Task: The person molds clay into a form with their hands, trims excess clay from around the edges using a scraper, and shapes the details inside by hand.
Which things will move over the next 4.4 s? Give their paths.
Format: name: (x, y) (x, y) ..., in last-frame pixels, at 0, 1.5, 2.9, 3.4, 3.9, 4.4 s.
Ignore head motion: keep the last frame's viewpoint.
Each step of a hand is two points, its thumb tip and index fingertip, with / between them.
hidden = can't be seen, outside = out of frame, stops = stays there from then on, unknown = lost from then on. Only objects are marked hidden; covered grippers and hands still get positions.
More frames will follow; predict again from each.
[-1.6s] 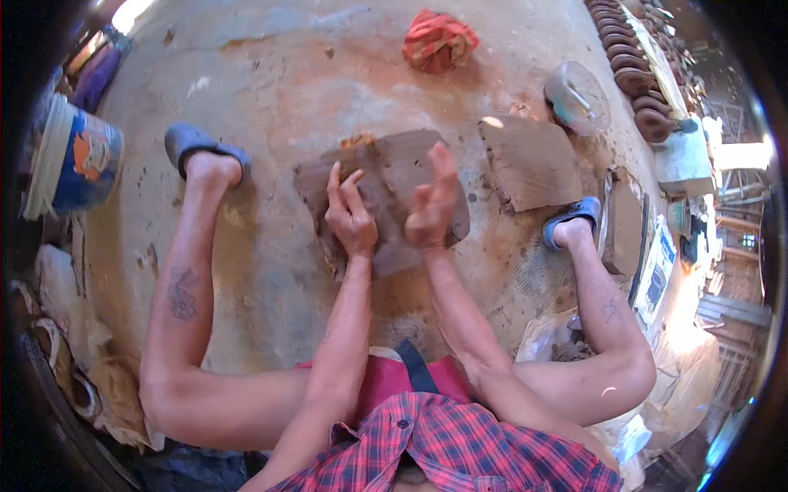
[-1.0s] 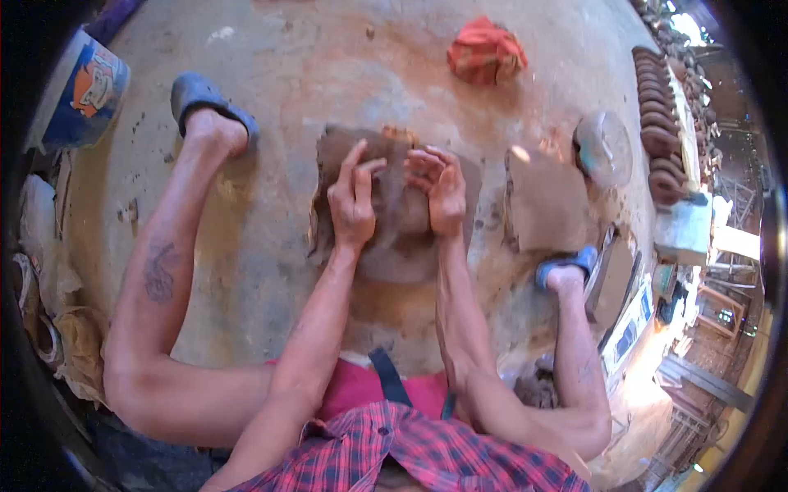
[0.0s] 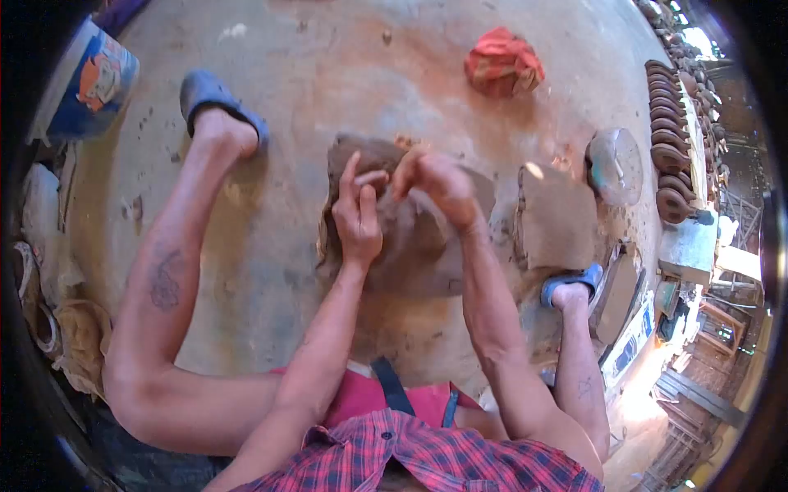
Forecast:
left hand: (366, 182)/(357, 153) (375, 190)/(370, 166) (331, 184)/(332, 168) (327, 187)/(330, 175) (328, 183)/(328, 169) (329, 187)/(326, 170)
right hand: (412, 153)/(402, 173) (415, 207)/(422, 188) (441, 261)/(472, 257) (450, 240)/(473, 245) (448, 225)/(480, 231) (447, 214)/(481, 232)

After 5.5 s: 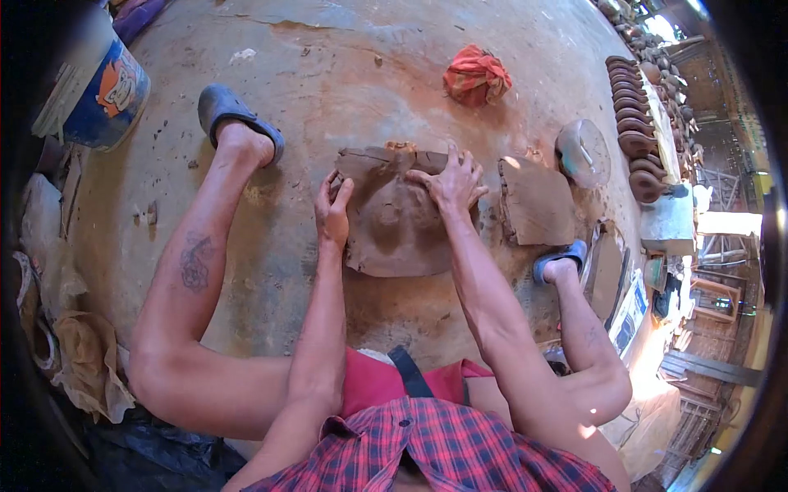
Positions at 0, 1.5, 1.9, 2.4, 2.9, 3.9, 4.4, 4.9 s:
left hand: (345, 179)/(334, 169) (360, 161)/(358, 152) (355, 159)/(354, 151) (349, 159)/(350, 152) (366, 185)/(347, 178) (362, 215)/(337, 216) (362, 203)/(330, 202) (367, 193)/(330, 197)
right hand: (409, 176)/(454, 145) (402, 177)/(410, 146) (390, 177)/(407, 146) (372, 184)/(390, 139) (377, 182)/(388, 116) (485, 195)/(495, 167) (477, 200)/(484, 177) (479, 206)/(486, 181)

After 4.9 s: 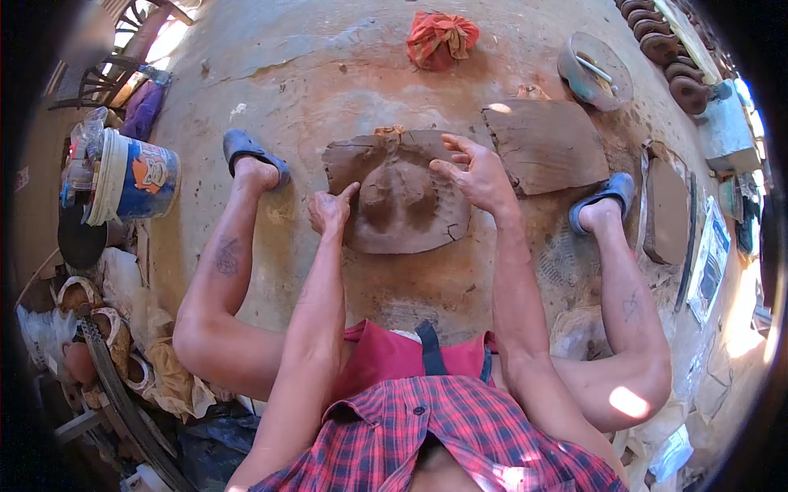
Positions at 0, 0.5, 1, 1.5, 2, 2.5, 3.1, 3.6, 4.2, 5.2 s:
clay-lined mold: (396, 191) (399, 190) (399, 192) (409, 184) (414, 186) (410, 190) (412, 192) (408, 192) (413, 190) (402, 191)
left hand: (358, 188)/(332, 200) (359, 189)/(330, 206) (376, 241)/(352, 226) (349, 186)/(341, 176) (347, 184)/(340, 176) (351, 207)/(336, 203) (353, 213)/(337, 213) (310, 201)/(328, 189) (294, 215)/(324, 192) (346, 195)/(317, 182)
right hand: (431, 169)/(447, 140) (450, 197)/(499, 177) (440, 210)/(474, 198) (456, 170)/(421, 153) (475, 211)/(440, 185) (452, 246)/(436, 209) (428, 258)/(444, 207) (351, 183)/(364, 187) (378, 266)/(366, 217) (663, 209)/(663, 157)

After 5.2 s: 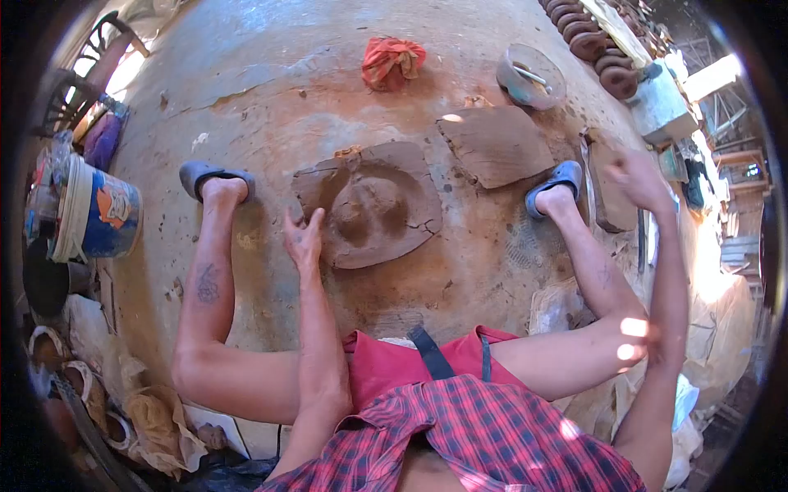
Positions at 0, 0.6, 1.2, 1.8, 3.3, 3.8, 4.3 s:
red plastic scraper: hidden (587, 229) (587, 229) (587, 229) (597, 237) (468, 112) (347, 150)
left hand: (320, 210)/(289, 202) (316, 164)/(309, 152) (286, 135)/(291, 117) (275, 168)/(281, 153) (271, 178)/(265, 160) (330, 173)/(322, 154) (335, 179)/(329, 164)
right hand: (608, 169)/(600, 129) (664, 264)/(670, 251) (426, 220)/(437, 225) (450, 227)/(460, 226) (596, 244)/(592, 236) (487, 124)/(483, 119) (355, 155)/(354, 150)

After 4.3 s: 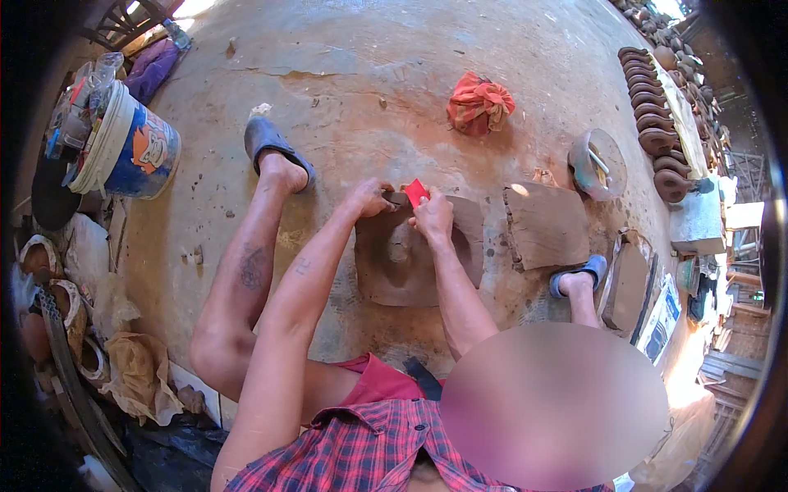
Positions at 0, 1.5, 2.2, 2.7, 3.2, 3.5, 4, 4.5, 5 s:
red plastic scraper: (417, 193) (381, 238) (376, 259) (380, 280) (382, 282) (380, 289) (391, 302) (421, 314) (429, 306)
strip of excess clay: hidden (366, 213) (344, 230) (336, 256) (349, 312) (373, 314) (387, 316) (390, 322) (393, 340)
left hand: (394, 212)/(391, 192) (381, 205)/(381, 189) (348, 209)/(338, 195) (332, 234)/(321, 223) (354, 323)/(339, 306) (399, 328)/(361, 296) (407, 327)/(369, 296) (405, 328)/(373, 311) (399, 341)/(395, 325)
right hand: (422, 198)/(422, 191) (388, 243)/(383, 238) (389, 261)/(379, 255) (400, 280)/(388, 278) (397, 289)/(393, 277) (396, 294)/(392, 283) (411, 305)/(400, 298) (435, 314)/(426, 310) (439, 310)/(442, 304)

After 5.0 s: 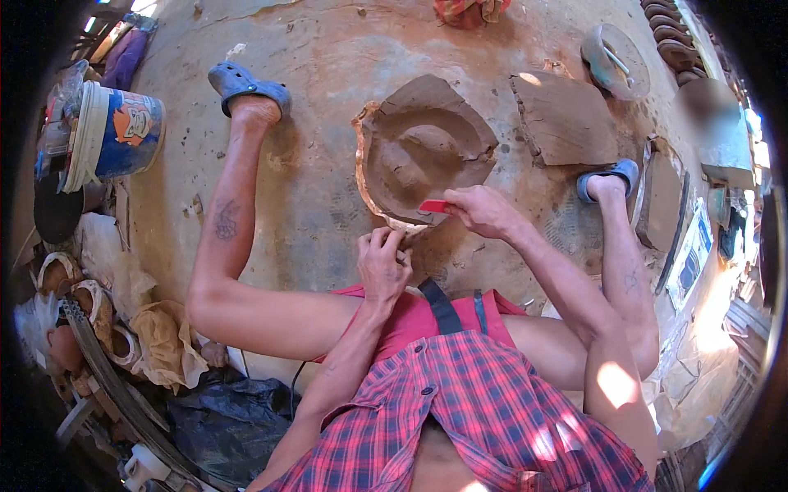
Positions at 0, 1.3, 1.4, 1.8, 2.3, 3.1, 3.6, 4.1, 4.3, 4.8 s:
clay-lined mold: (425, 150) (418, 155) (424, 159) (436, 169) (434, 168) (439, 166) stops
red plastic scraper: (435, 207) (668, 379) (691, 391) (552, 159) (454, 112) (428, 122) (402, 140) (414, 120) (405, 134) (399, 152)
strip of excess clay: hidden hidden hidden hidden hidden (415, 105) (393, 106) (354, 136) (358, 158) (368, 163)
left hand: (408, 253)/(399, 234) (352, 163)/(354, 161) (375, 195)/(375, 193) (437, 225)/(441, 227) (412, 105)/(406, 82) (417, 113)/(419, 98) (410, 102)/(412, 90) (347, 134)/(340, 122) (371, 168)/(345, 150) (378, 171)/(346, 151)
right hand: (449, 212)/(453, 206) (671, 381)/(665, 380) (692, 391)/(686, 383) (553, 157)/(544, 159) (456, 107)/(452, 109) (427, 118)/(426, 123) (406, 146)/(406, 154) (420, 125)/(420, 130) (409, 140)/(411, 145) (409, 164)/(410, 163)

